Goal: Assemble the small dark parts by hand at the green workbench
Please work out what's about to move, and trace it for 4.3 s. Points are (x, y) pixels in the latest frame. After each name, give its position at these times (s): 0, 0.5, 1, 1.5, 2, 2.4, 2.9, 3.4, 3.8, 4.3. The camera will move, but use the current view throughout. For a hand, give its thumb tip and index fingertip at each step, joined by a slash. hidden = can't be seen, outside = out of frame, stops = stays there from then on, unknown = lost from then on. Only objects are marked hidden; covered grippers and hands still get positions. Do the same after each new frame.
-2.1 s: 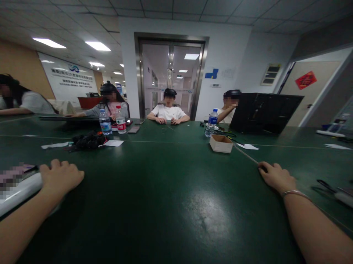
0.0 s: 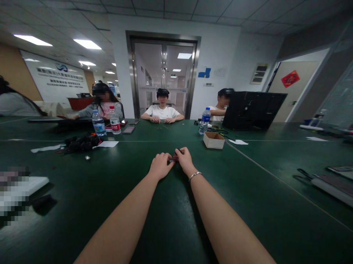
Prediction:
black bristle brush head: (176, 156) (169, 155) (170, 155) (179, 151) (172, 153) stops
small metal ferrule: (171, 160) (171, 160) (171, 161) (171, 161) (168, 154) stops
left hand: (174, 161)/(171, 160) (104, 156)/(101, 156) unknown
right hand: (175, 149)/(179, 152) (166, 156)/(167, 156) (166, 156)/(168, 155) (175, 150)/(179, 149) (171, 154)/(173, 151) (171, 157)/(171, 152) (171, 157)/(171, 152) (170, 158)/(171, 152) (171, 156)/(171, 152) (169, 159)/(168, 154)

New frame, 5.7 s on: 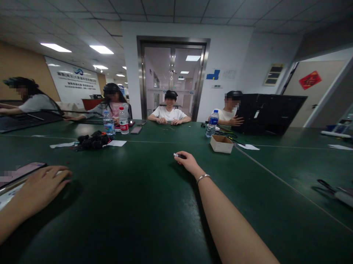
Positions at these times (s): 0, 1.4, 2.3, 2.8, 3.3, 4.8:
left hand: (70, 182)/(71, 180) (174, 151)/(171, 162) (175, 159)/(172, 155) (175, 154)/(173, 152) (176, 157)/(174, 152) (173, 153)/(174, 155)
right hand: (175, 158)/(175, 156) (175, 160)/(176, 155) (177, 151)/(180, 158) stops

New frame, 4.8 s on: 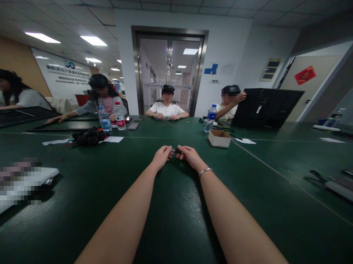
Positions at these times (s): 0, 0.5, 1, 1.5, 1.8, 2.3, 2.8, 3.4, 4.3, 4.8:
black bristle brush head: (178, 151) (178, 152) (178, 150) (178, 151) (178, 151) (177, 153) (176, 153) (177, 152) (170, 155) (206, 161)
left hand: (172, 148)/(172, 150) (174, 149)/(174, 151) (174, 150)/(175, 149) (174, 152)/(174, 149) (175, 149)/(173, 153) (174, 149)/(172, 156) (173, 147)/(172, 157) (173, 147)/(173, 154) (166, 146)/(166, 158) (81, 174)/(81, 163)
right hand: (177, 146)/(178, 152) (177, 146)/(179, 152) (177, 146)/(178, 152) (177, 146)/(178, 151) (177, 146)/(178, 152) (176, 150)/(176, 151) (176, 151)/(176, 150) (177, 150)/(177, 150) (171, 158)/(168, 155) (169, 158)/(167, 157)

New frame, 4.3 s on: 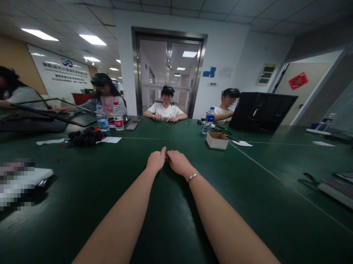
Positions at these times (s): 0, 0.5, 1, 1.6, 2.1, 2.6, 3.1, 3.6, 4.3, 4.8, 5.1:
black bristle brush head: (168, 156) (203, 163) (242, 169) (268, 174) hidden hidden hidden (278, 177) (286, 182) stops
black bristle brush head: (36, 194) hidden hidden hidden hidden (169, 159) (169, 160) (169, 160) (167, 157) stops
small metal ferrule: hidden hidden (237, 168) (263, 171) hidden hidden hidden (274, 174) stops
left hand: (164, 147)/(164, 159) (76, 175)/(77, 163) unknown
right hand: (169, 159)/(166, 156) (167, 159)/(165, 158) (234, 169)/(236, 168) (258, 169)/(261, 171) (262, 170)/(263, 173) unknown

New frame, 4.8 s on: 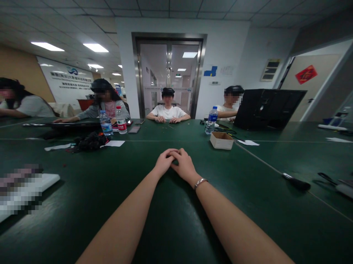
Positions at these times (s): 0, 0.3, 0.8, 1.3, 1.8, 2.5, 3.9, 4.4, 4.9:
black bristle brush head: (171, 159) (170, 158) (179, 155) (180, 155) (178, 155) (179, 157) stops
small metal ferrule: hidden hidden (166, 150) (170, 154) (170, 154) (171, 158) stops
left hand: (175, 157)/(178, 153) (167, 155)/(172, 152) (171, 151)/(169, 151) (174, 156)/(171, 153) (173, 155)/(170, 151) (174, 152)/(171, 158) (173, 153)/(171, 155) (173, 151)/(168, 159) (171, 152)/(169, 162)
right hand: (170, 163)/(168, 155) (169, 163)/(169, 155) (176, 158)/(176, 154) (176, 157)/(180, 153) (174, 159)/(177, 154) (174, 160)/(176, 154) (174, 159)/(176, 155) (173, 160)/(176, 155) (173, 162)/(175, 156)

